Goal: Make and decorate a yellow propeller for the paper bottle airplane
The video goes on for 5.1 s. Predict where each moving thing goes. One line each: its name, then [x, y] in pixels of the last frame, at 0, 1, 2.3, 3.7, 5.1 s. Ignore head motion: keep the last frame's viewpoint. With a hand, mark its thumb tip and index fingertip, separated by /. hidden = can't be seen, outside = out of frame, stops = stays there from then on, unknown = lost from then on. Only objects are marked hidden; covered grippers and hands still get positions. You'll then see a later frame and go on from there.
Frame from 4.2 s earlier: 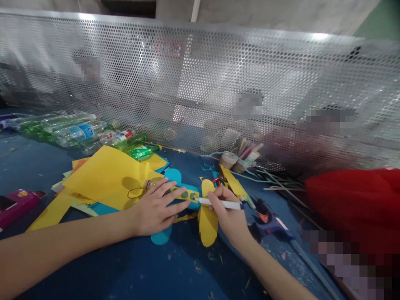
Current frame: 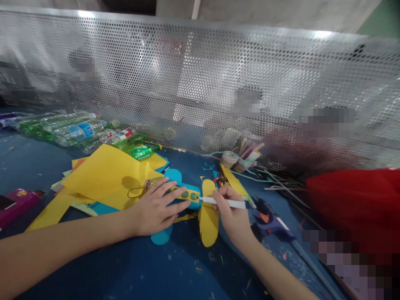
blue and yellow bottle airplane: [183, 196] [183, 196] [184, 191] [176, 193] [186, 160]
white marker with blue end: [224, 203] [224, 203] [241, 195] [232, 197] [238, 197]
left hand: [177, 213]/[190, 203] [177, 213]/[190, 203] [184, 205]/[191, 191] [191, 196]/[194, 183] [180, 145]/[160, 146]
right hand: [213, 190]/[220, 204] [212, 189]/[218, 203] [238, 180]/[232, 184] [222, 183]/[218, 187] [228, 181]/[226, 185]

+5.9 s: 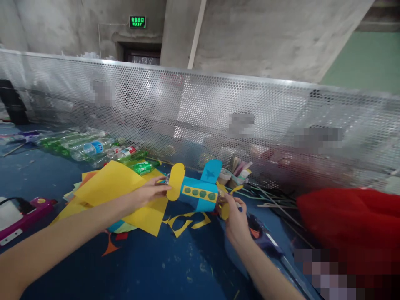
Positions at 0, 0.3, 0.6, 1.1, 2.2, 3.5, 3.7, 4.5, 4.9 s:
white marker with blue end: [238, 206] [237, 206] [237, 207] [233, 206] [206, 217] [189, 212] [192, 211] stops
left hand: [172, 186]/[169, 177] [172, 188]/[168, 171] [170, 189]/[172, 178] [168, 191]/[168, 181] [172, 198]/[171, 190] stops
right hand: [225, 191]/[233, 197] [224, 194]/[233, 197] [223, 195]/[232, 196] [219, 194]/[226, 198] [192, 207]/[195, 209] [180, 203]/[187, 210] [184, 201]/[190, 210] [184, 204]/[192, 214] [184, 202]/[193, 212]

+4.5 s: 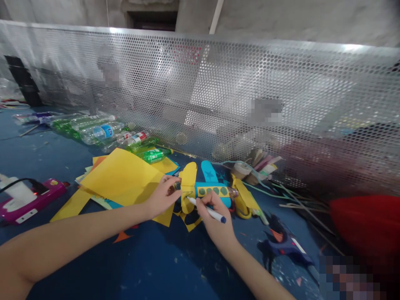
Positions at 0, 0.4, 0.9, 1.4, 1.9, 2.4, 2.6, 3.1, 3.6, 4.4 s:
white marker with blue end: [207, 209] [208, 207] [208, 201] [213, 207] [210, 206] [205, 205] [204, 204] [216, 200] [210, 209] [210, 209]
right hand: [198, 198]/[207, 210] [198, 196]/[208, 207] [198, 191]/[207, 200] [204, 197]/[215, 207] [201, 196]/[212, 206] [196, 194]/[204, 205] [195, 194]/[203, 204] [211, 194]/[211, 199] [205, 200]/[209, 209] [204, 199]/[208, 211]

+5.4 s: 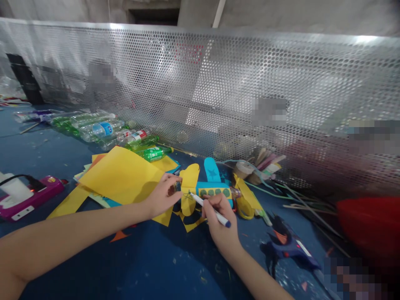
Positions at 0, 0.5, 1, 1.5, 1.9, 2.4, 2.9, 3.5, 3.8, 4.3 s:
right hand: [206, 199]/[210, 211] [206, 199]/[210, 211] [207, 199]/[211, 211] [202, 202]/[208, 214] [199, 203]/[204, 211] [199, 203]/[204, 212] [198, 202]/[204, 212] [202, 201]/[208, 213] stops

